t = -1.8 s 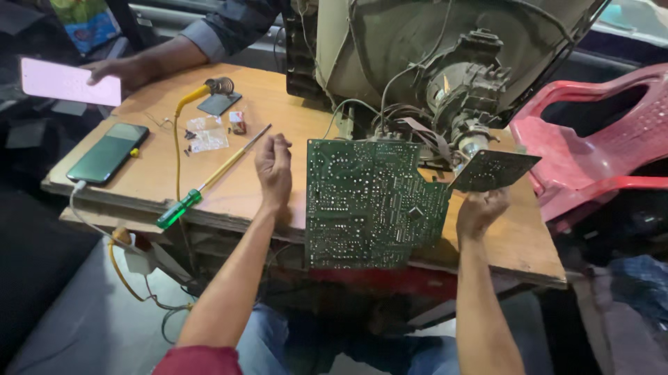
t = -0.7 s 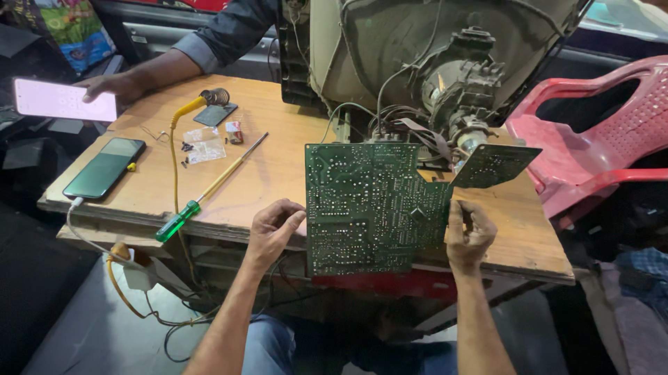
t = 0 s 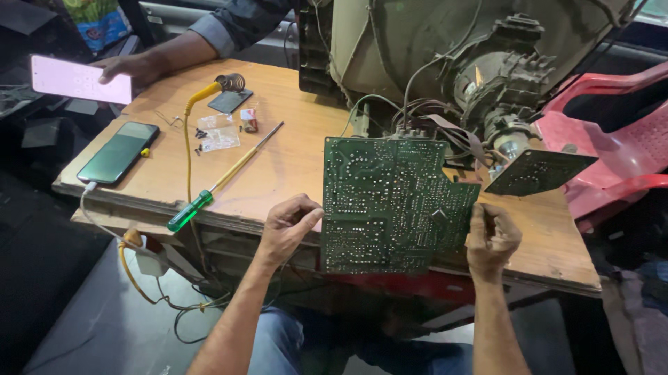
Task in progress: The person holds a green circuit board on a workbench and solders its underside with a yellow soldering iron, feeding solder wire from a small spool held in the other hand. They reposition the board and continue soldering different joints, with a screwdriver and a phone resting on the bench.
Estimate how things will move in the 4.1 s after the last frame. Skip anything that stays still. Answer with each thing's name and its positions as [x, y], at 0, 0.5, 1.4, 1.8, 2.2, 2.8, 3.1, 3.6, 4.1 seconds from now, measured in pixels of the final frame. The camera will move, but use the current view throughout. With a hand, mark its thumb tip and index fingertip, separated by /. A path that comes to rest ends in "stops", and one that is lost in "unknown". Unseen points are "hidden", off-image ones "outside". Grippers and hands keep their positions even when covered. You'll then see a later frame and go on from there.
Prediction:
large green circuit board: [390, 205] [404, 202] [407, 210] [407, 206] [409, 204] [419, 201] [422, 198] [419, 194] [415, 192]
left hand: [321, 214]/[321, 215] [336, 202]/[335, 207] [334, 211]/[335, 214] [335, 207]/[335, 210] [336, 206]/[337, 209] [347, 204]/[347, 207] [351, 202]/[350, 205] [350, 198]/[350, 202] [346, 196]/[346, 198]
right hand: [477, 209]/[475, 211] [492, 209]/[490, 213] [497, 216]/[492, 223] [498, 211]/[493, 221] [504, 211]/[498, 222] [514, 207]/[507, 219] [518, 204]/[510, 215] [515, 199]/[509, 210] [508, 196]/[502, 210]

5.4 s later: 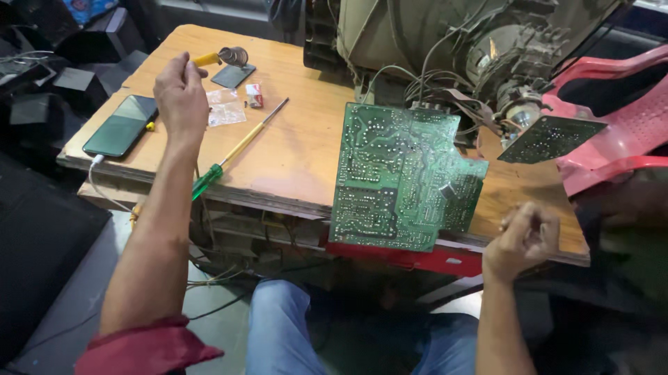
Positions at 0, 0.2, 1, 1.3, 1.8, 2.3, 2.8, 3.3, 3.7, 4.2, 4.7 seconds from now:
large green circuit board: [402, 176] [402, 176] [402, 176] [402, 176] [405, 176] [405, 176] [405, 177] [412, 175] [413, 174] [418, 172] [419, 171]
yellow soldering iron: [215, 57] [205, 59] [359, 240] [430, 259] [421, 269] [420, 264] [418, 265] [414, 266] [409, 265] [418, 261] [420, 259]
left hand: [192, 57]/[190, 47] [191, 84]/[183, 63] [326, 321]/[325, 304] [315, 241]/[324, 233] [323, 138]/[357, 148] [335, 144]/[359, 167] [334, 143]/[358, 169] [341, 145]/[360, 176] [344, 143]/[361, 174] [346, 142]/[365, 172] [346, 141]/[368, 167]
right hand: [529, 206]/[523, 212] [466, 224]/[466, 221] [331, 275]/[348, 254] [420, 286]/[442, 277] [433, 284]/[435, 267] [431, 280]/[432, 264] [429, 279]/[431, 265] [421, 285]/[425, 266] [410, 278]/[419, 267] [423, 273]/[428, 260] [422, 271]/[429, 259]

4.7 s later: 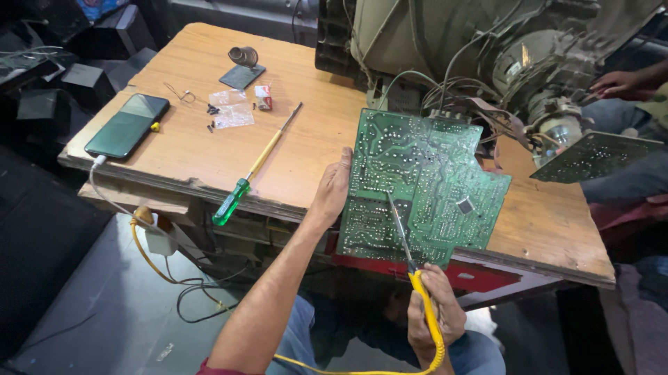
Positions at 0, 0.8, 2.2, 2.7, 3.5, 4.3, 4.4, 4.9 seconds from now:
yellow soldering iron: [415, 278] [422, 273] [450, 281] [454, 267] [464, 260] [459, 258] [456, 259] [444, 251]
small red and white solder spool: [263, 98] [263, 98] [319, 184] [368, 194] hidden hidden hidden hidden
left hand: [346, 149]/[368, 177] [320, 109]/[313, 107] [336, 173]/[335, 170] [380, 189]/[383, 179] [386, 190]/[391, 181] [383, 189]/[388, 180] [382, 190]/[387, 179] [374, 187]/[381, 176]
right hand: [418, 290]/[426, 278] [427, 280]/[434, 263] [457, 292]/[462, 274] [462, 281]/[467, 263] [473, 274]/[477, 254] [470, 270]/[471, 253] [467, 271]/[469, 253] [452, 262]/[454, 245]

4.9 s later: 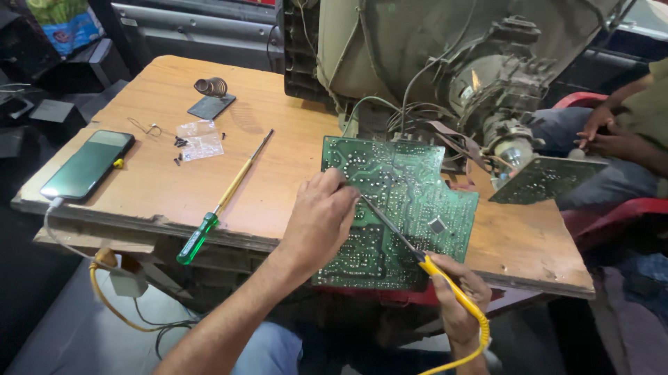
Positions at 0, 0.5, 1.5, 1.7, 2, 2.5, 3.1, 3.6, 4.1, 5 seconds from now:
yellow soldering iron: [428, 265] [399, 232] [403, 236] [403, 237] [403, 237] [403, 239] [404, 239] [414, 245] [400, 260] [415, 254]
small red and white solder spool: hidden hidden hidden hidden hidden hidden hidden [322, 211] [359, 284] [340, 262]
left hand: [352, 206]/[358, 195] [337, 179]/[338, 173] [340, 182]/[340, 174] [342, 181]/[342, 174] [342, 183]/[342, 175] [339, 183]/[340, 174] [333, 184]/[334, 177] [336, 207]/[335, 201] [383, 282]/[377, 279] [360, 259]/[357, 257]
right hand: [436, 275]/[437, 258] [404, 245]/[405, 230] [405, 249]/[410, 231] [406, 250]/[410, 233] [405, 251]/[408, 233] [406, 252]/[408, 235] [408, 252]/[412, 234] [424, 255]/[422, 239] [391, 274]/[388, 267] [410, 270]/[409, 257]

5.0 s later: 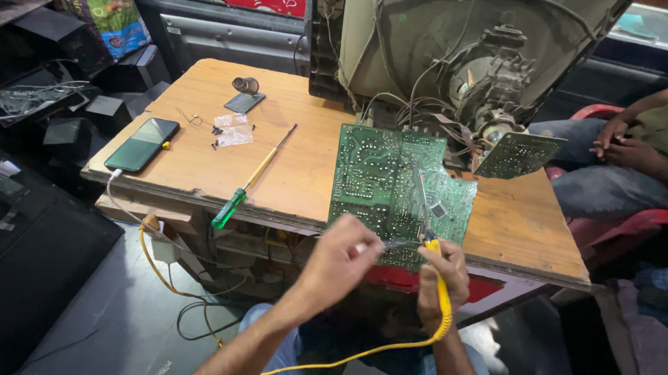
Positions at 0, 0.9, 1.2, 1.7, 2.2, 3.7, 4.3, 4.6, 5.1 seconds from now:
yellow soldering iron: [432, 247] [410, 243] [405, 246] [402, 246] [399, 247] [405, 247] [422, 241] [431, 233] [441, 218]
small red and white solder spool: [360, 249] [334, 193] [335, 193] [334, 194] [335, 193] [334, 194] [338, 195] [342, 194] [346, 195]
left hand: [379, 247]/[376, 246] [349, 186]/[346, 184] [349, 186]/[347, 184] [348, 186]/[346, 185] [349, 186]/[346, 185] [349, 186]/[345, 185] [352, 187]/[348, 185] [355, 189]/[350, 186] [357, 189]/[352, 187]
right hand: [426, 263]/[425, 250] [413, 252]/[414, 238] [405, 255]/[408, 242] [401, 257]/[403, 241] [399, 263]/[401, 244] [404, 262]/[406, 243] [423, 255]/[425, 237] [436, 246]/[434, 229] [447, 233]/[442, 214]

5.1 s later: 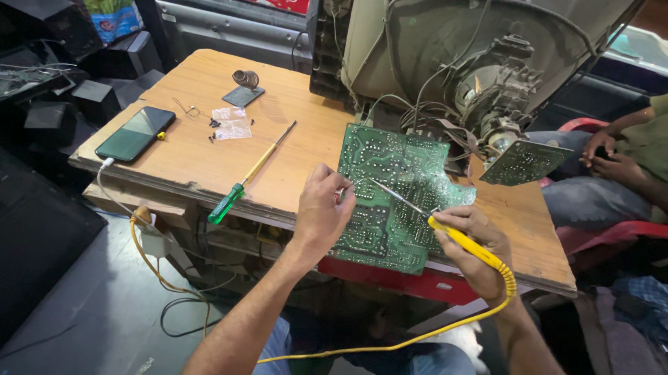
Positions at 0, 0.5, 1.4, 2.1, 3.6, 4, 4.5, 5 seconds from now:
yellow soldering iron: [434, 222] [439, 209] [440, 210] [443, 210] [447, 213] [441, 214] [434, 225] [428, 228]
small red and white solder spool: [340, 195] [342, 195] [345, 197] [347, 197] [346, 198] [346, 197] [348, 197] [311, 202]
left hand: [352, 190]/[348, 187] [353, 190]/[348, 188] [356, 192]/[352, 190] [358, 193]/[352, 190] [358, 193]/[353, 190] [358, 192]/[354, 189] [359, 192]/[354, 190] [328, 190]/[328, 189]
right hand: [440, 238]/[436, 219] [448, 225]/[438, 206] [453, 230]/[434, 208] [454, 232]/[437, 210] [458, 235]/[442, 214] [449, 234]/[438, 216] [440, 249]/[426, 228] [430, 251]/[422, 230]

